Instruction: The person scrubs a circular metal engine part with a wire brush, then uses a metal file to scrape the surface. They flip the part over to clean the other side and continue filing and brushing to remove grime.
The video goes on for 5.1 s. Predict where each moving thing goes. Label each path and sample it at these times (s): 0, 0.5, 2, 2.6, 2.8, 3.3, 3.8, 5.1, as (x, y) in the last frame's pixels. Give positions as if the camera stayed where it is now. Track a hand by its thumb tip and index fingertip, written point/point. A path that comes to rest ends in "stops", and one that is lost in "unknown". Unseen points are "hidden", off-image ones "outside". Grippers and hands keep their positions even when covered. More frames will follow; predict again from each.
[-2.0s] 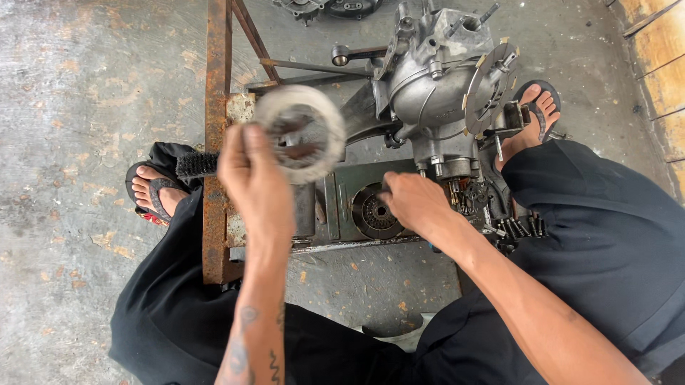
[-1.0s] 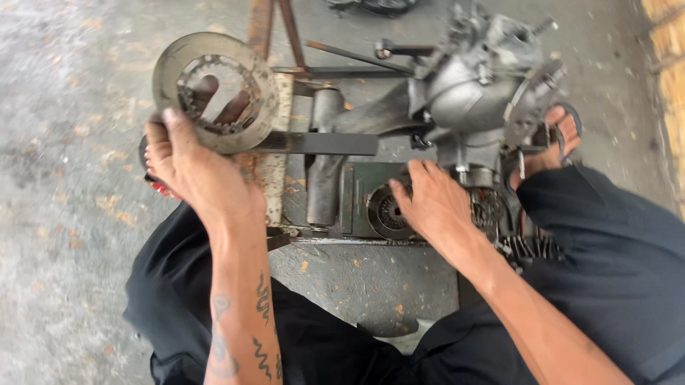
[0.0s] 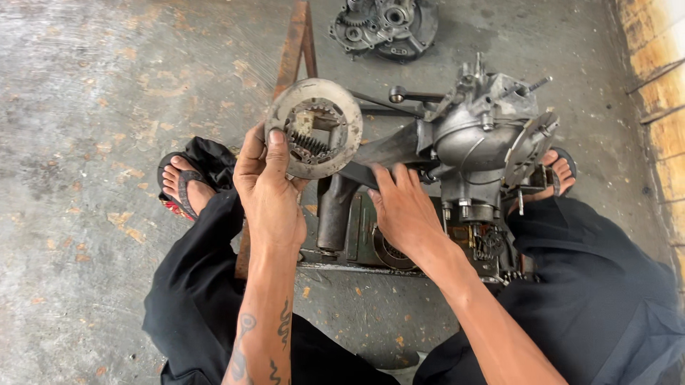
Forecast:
silver toothed steel clutch plate: (314, 128) (294, 134) (355, 173) (366, 186) (380, 195) (354, 175) (371, 166) (389, 196)
black wire brush: (359, 171) (377, 158) (393, 183) (429, 168) (444, 156) (403, 177) (437, 162) (462, 169)
left hand: (275, 132)/(282, 126) (255, 140)/(262, 128) (334, 168)/(331, 154) (341, 177)/(341, 164) (354, 184)/(364, 176) (344, 177)/(356, 173) (346, 174)/(357, 161) (364, 199)/(372, 195)
right hand: (374, 194)/(374, 169) (398, 212)/(384, 197) (410, 199)/(412, 219) (423, 186)/(425, 213) (410, 201)/(417, 212) (393, 208)/(403, 191) (403, 201)/(403, 206) (415, 200)/(414, 205)

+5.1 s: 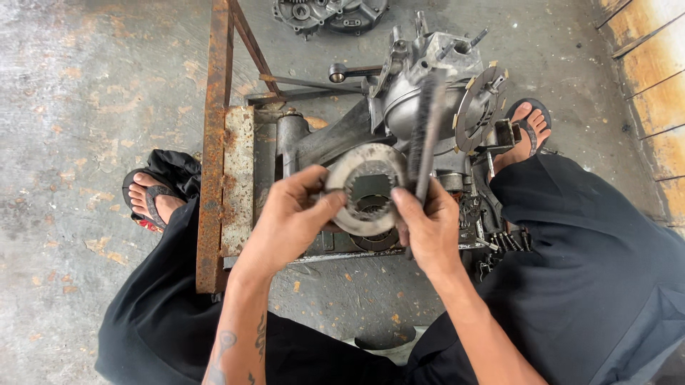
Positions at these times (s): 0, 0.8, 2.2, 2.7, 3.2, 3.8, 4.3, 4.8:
silver toothed steel clutch plate: (368, 189) (330, 175) (366, 180) (323, 171) (327, 160) (337, 175) (328, 171) (349, 186)
black wire brush: (422, 158) (375, 172) (424, 155) (363, 174) (383, 166) (379, 168) (372, 173) (388, 160)
left hand: (342, 194)/(351, 189) (306, 166)/(318, 166) (345, 186)/(351, 173) (299, 163)/(319, 171) (292, 158)/(313, 156) (311, 169)/(323, 167) (304, 165)/(316, 160) (331, 168)/(351, 175)
right hand: (395, 192)/(395, 197) (373, 200)/(379, 181) (396, 193)/(395, 198) (376, 211)/(380, 177) (388, 201)/(388, 184) (386, 203)/(388, 172) (377, 203)/(383, 175) (390, 200)/(405, 165)

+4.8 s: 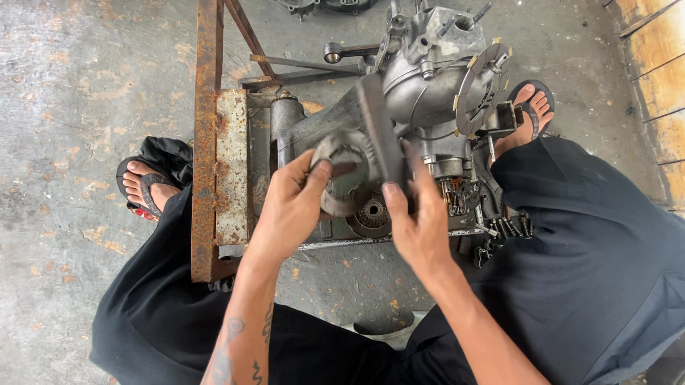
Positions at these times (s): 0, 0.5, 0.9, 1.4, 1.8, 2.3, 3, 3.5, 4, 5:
silver toothed steel clutch plate: (346, 172) (315, 147) (351, 178) (293, 148) (304, 135) (311, 127) (321, 139) (331, 138) (305, 138) (348, 171)
black wire brush: (386, 144) (352, 165) (405, 144) (344, 170) (320, 193) (328, 177) (340, 186) (351, 180) (342, 180) (416, 181)
left hand: (327, 154)/(348, 161) (293, 148)/(309, 144) (333, 168)/(341, 166) (265, 145)/(283, 133) (272, 134)/(288, 119) (276, 137)/(296, 115) (304, 147)/(315, 124) (308, 139)/(322, 126) (265, 139)/(280, 131) (319, 165)/(320, 133)
right hand: (389, 186)/(404, 150) (360, 205)/(365, 168) (380, 187)/(388, 193) (356, 210)/(366, 169) (339, 232)/(341, 192) (340, 219)/(346, 178) (350, 205)/(351, 177) (356, 207)/(364, 173) (355, 217)/(364, 176) (389, 196)/(381, 184)

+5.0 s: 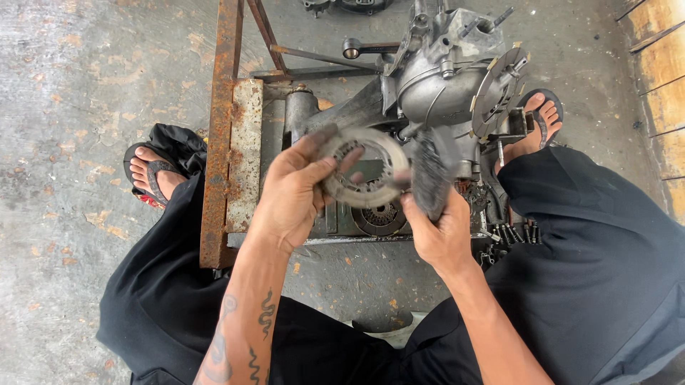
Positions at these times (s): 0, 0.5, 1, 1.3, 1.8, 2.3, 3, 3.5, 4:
silver toothed steel clutch plate: (363, 167) (332, 140) (343, 138) (331, 139) (433, 150) (452, 108) (437, 100) (557, 98) (557, 98)
black wire brush: (430, 180) (361, 173) (372, 170) (412, 147) (544, 149) (531, 132) (484, 133) (466, 192) (439, 200)
left hand: (335, 159)/(337, 128) (320, 148)/(322, 104) (313, 140)/(319, 105) (298, 133)/(307, 106) (391, 197)/(406, 145) (409, 131)/(409, 124) (389, 115)/(387, 124) (357, 177)/(370, 183) (367, 199)/(362, 184)
right hand: (402, 194)/(395, 181) (374, 197)/(383, 174) (376, 196)/(389, 174) (405, 191)/(404, 203) (456, 172)/(470, 190) (455, 132)/(458, 145) (422, 130)/(418, 142) (417, 208)/(405, 225) (408, 218)/(412, 220)

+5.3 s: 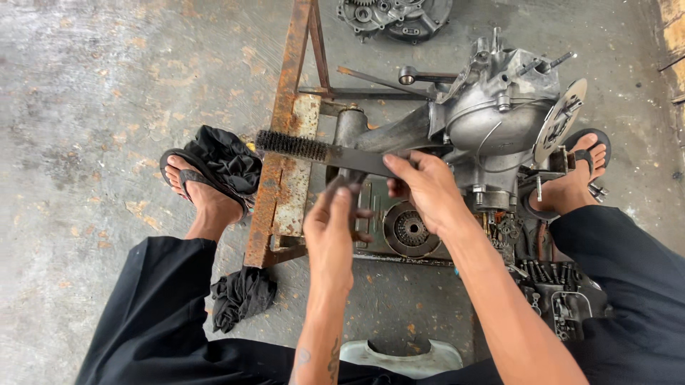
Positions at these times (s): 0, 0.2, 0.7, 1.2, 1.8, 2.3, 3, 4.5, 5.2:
black wire brush: (337, 156) (330, 151) (250, 136) stops
dark tabbed clutch friction ring: (411, 229) (411, 229) (369, 200) (358, 204) (361, 206) (358, 205) (357, 206) (317, 122) (326, 88)
left hand: (344, 191)/(351, 181) (374, 221)/(383, 211) (341, 208)/(338, 199) (334, 197)/(341, 190) (335, 201)/(331, 190) (325, 222)/(334, 210) (331, 219)/(339, 205) (297, 115)/(310, 111) (296, 102)/(310, 109)
right hand: (387, 160)/(387, 163) (377, 148)/(381, 147) (386, 188)/(382, 181) (377, 202)/(389, 197) (379, 196)/(388, 192) (394, 192)/(394, 195) (399, 188)/(396, 189) (367, 132)/(365, 132) (350, 123)/(350, 123)

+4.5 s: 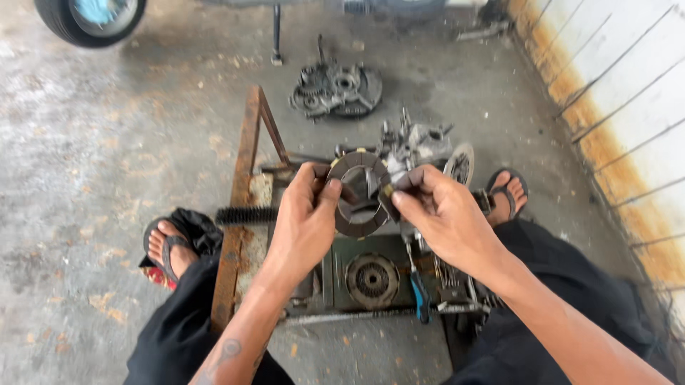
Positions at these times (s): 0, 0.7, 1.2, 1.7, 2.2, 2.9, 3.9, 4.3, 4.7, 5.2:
dark tabbed clutch friction ring: (359, 194) (370, 162) (368, 161) (354, 171) (358, 178) (360, 176) (358, 173) (354, 172) (358, 178) (361, 173)
left hand: (335, 181)/(347, 177) (337, 170)/(349, 176) (350, 178)/(353, 168) (346, 187)/(341, 153) (332, 178)/(342, 174) (345, 185)/(353, 185) (340, 185)/(355, 177) (340, 185)/(353, 177) (346, 189)/(360, 179) (349, 185)/(363, 172)
right hand: (402, 198)/(399, 196) (386, 189)/(385, 186) (385, 190)/(385, 180) (369, 195)/(361, 183) (379, 190)/(378, 182) (370, 189)/(370, 184) (370, 172)/(373, 176) (365, 176)/(369, 173) (366, 175)/(372, 172) (372, 181)/(380, 173)

